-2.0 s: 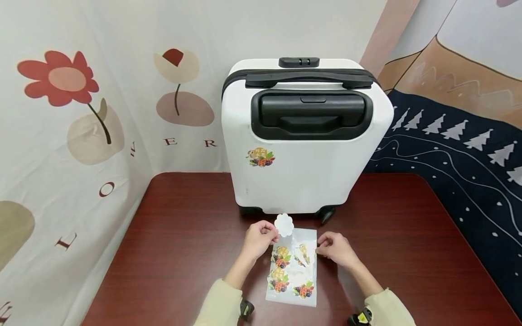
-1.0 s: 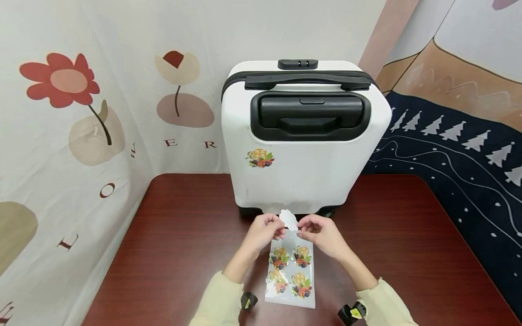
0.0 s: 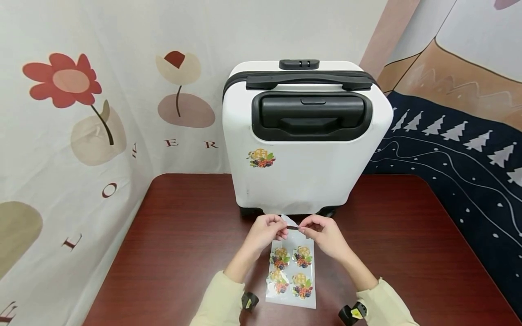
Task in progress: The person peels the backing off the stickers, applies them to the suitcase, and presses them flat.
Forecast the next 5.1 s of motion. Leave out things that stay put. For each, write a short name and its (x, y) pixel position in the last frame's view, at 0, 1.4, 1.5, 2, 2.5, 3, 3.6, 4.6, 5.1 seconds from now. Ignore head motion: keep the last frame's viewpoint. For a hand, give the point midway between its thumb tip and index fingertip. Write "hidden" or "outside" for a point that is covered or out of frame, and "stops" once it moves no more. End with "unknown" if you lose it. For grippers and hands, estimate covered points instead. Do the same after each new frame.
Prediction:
fruit sticker: (290, 221) (295, 216) (295, 216) (292, 217) (294, 216) (294, 213) (294, 184) (292, 161) (292, 159)
left hand: (280, 226) (279, 223) (278, 222) (275, 221) (277, 212) (276, 216) (274, 184) (271, 161) (270, 159)
right hand: (293, 230) (300, 223) (299, 223) (299, 218) (297, 216) (297, 214) (299, 186) (298, 161) (296, 159)

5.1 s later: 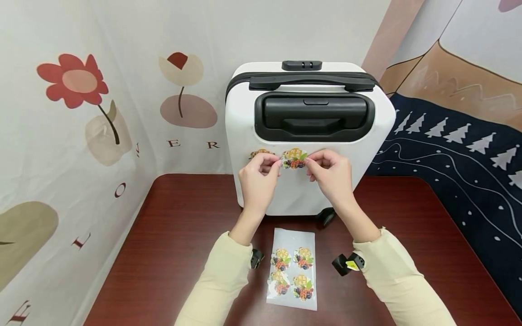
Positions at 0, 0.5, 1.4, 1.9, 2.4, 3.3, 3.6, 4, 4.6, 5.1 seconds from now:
left hand: (272, 159) (273, 163) (274, 162) (266, 164) (259, 164) stops
right hand: (298, 160) (297, 160) (305, 161) (294, 168) (274, 167) (283, 167) (285, 165) (289, 165) (292, 166) (287, 174)

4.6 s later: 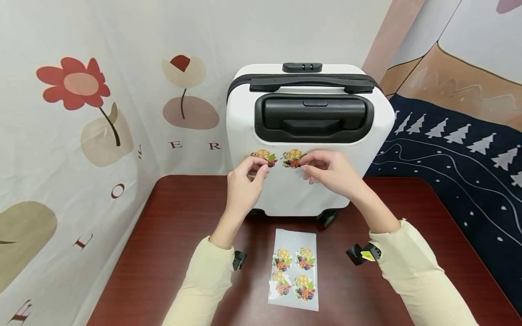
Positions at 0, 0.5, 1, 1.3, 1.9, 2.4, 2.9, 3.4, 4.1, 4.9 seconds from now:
left hand: (260, 165) (260, 168) (265, 219) (263, 241) (268, 244) (268, 245) (268, 246) (278, 247) (296, 254) (295, 252)
right hand: (293, 167) (287, 175) (311, 216) (312, 239) (311, 251) (309, 251) (308, 254) (307, 252) (299, 250) (300, 249)

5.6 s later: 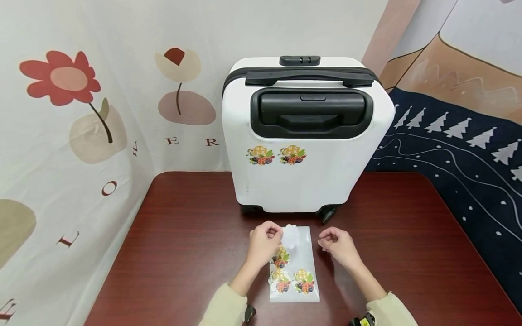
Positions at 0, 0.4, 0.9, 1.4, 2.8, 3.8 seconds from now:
fruit sticker: (290, 236) (295, 225) (296, 226) (298, 224) (303, 202) (323, 157)
left hand: (274, 233) (280, 225) (286, 223) (283, 223) (285, 201) (303, 156)
right hand: (311, 241) (290, 232) (287, 231) (296, 228) (306, 206) (330, 159)

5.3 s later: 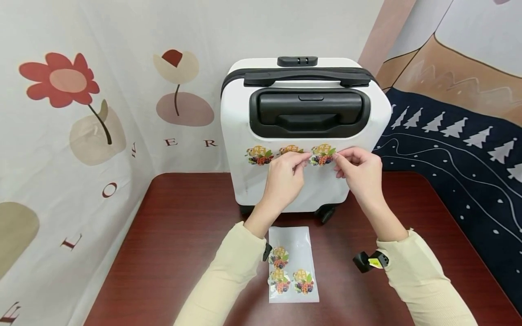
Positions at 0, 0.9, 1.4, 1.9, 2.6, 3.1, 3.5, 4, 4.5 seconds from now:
left hand: (301, 157) (299, 158) (299, 160) (299, 162) (298, 163) (296, 164) (294, 167) (267, 222) (263, 249)
right hand: (328, 155) (329, 154) (317, 157) (328, 162) (329, 160) (305, 168) (330, 169) (304, 227) (288, 257)

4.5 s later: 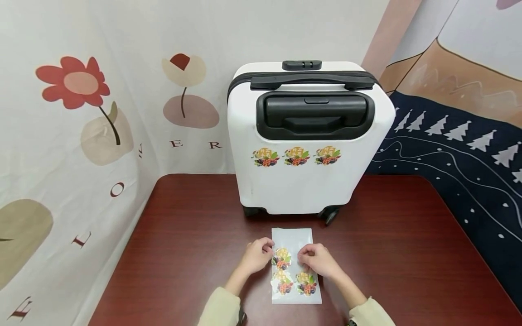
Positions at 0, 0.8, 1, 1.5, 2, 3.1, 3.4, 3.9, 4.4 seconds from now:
fruit sticker: (282, 259) (281, 259) (281, 259) (280, 259) (283, 261) (285, 257) (285, 256) (286, 256) (292, 252)

